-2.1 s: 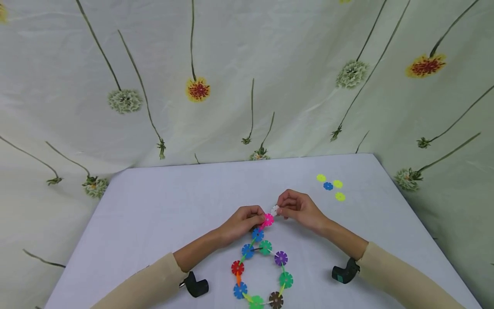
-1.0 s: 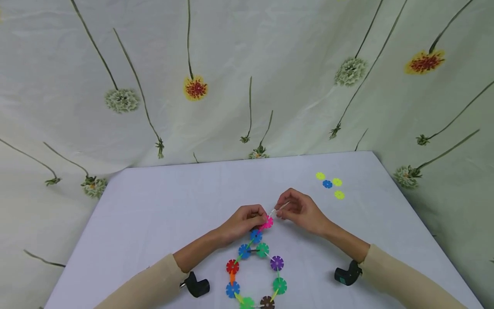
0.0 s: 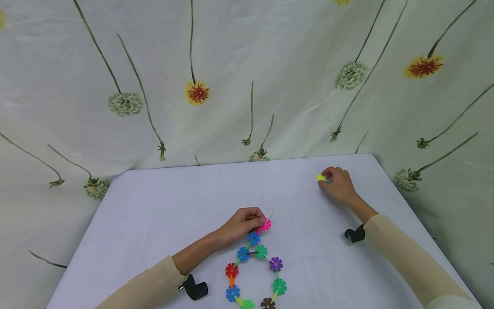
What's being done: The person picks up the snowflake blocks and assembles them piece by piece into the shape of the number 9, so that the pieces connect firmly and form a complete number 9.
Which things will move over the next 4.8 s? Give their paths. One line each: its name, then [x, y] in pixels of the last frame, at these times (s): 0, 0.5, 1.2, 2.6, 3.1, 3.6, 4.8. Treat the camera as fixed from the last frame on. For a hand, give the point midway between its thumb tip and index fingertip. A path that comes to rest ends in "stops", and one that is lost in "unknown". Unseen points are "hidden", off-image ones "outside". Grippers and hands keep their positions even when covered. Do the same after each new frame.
yellow snowflake block: [321, 179] [319, 178] [292, 196] [279, 211] [277, 212] [275, 209] [272, 214]
right hand: [311, 178] [312, 174] [285, 192] [269, 207] [267, 208] [267, 205] [318, 185]

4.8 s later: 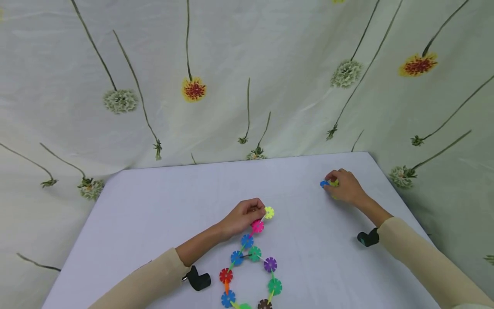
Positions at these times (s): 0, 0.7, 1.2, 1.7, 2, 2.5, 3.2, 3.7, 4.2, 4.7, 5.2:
blue snowflake block: [324, 184] [323, 183] [304, 195] [285, 207] [276, 211] stops
yellow snowflake block: [336, 195] [336, 195] [336, 195] [336, 195] [336, 195] [336, 195] [336, 195] [336, 195] [338, 194] [325, 195] [298, 205]
right hand: [315, 183] [315, 182] [297, 193] [275, 206] [268, 211] [267, 213] [284, 204] [323, 193] [329, 194] [317, 192] [290, 203]

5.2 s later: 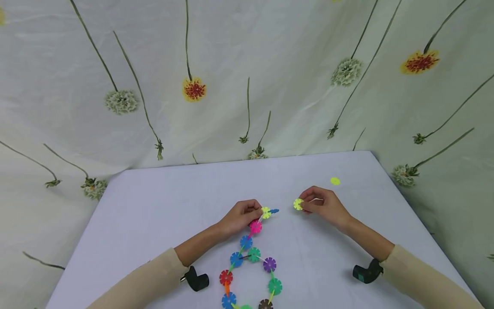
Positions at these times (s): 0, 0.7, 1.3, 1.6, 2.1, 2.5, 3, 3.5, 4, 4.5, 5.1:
yellow snowflake block: [298, 204] [283, 210] stops
yellow snowflake block: [335, 181] [335, 181] [335, 181] [335, 181] [335, 181] [335, 180] [335, 179] [320, 190] [299, 209] [293, 208] [289, 210]
right hand: [291, 202] [276, 208] [276, 211] [277, 208] [301, 192] [324, 180] [326, 180] [311, 189] [292, 206] [286, 207] [282, 210]

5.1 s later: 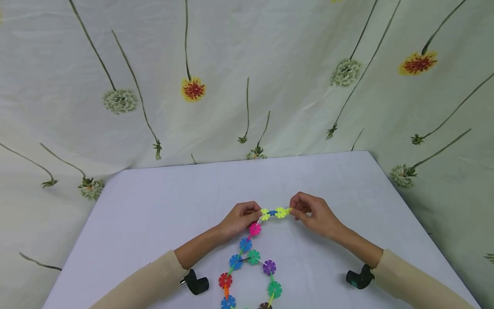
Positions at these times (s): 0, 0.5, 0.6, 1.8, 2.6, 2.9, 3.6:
multicolored snowflake block assembly: [253, 257] [253, 257] [254, 257] [261, 249] [262, 242] [264, 234] [276, 194]
white snowflake block: [259, 221] [259, 221] [260, 221] [275, 218] hidden hidden hidden
yellow snowflake block: [265, 215] [265, 214] [266, 213] [282, 213] [302, 236] [302, 231] [304, 220]
blue snowflake block: [272, 212] [273, 212] [274, 211] hidden [306, 245] [306, 236] [302, 229]
yellow snowflake block: [281, 212] [281, 211] [281, 211] [298, 221] [310, 254] [307, 244] [298, 237]
yellow snowflake block: [289, 210] [289, 210] hidden hidden [314, 262] [311, 252] [294, 246]
left hand: [253, 214] [252, 215] [254, 214] [233, 246] [242, 223] [244, 214] [229, 194]
right hand: [281, 211] [276, 211] [271, 208] [274, 213] [259, 231] [260, 230] [271, 194]

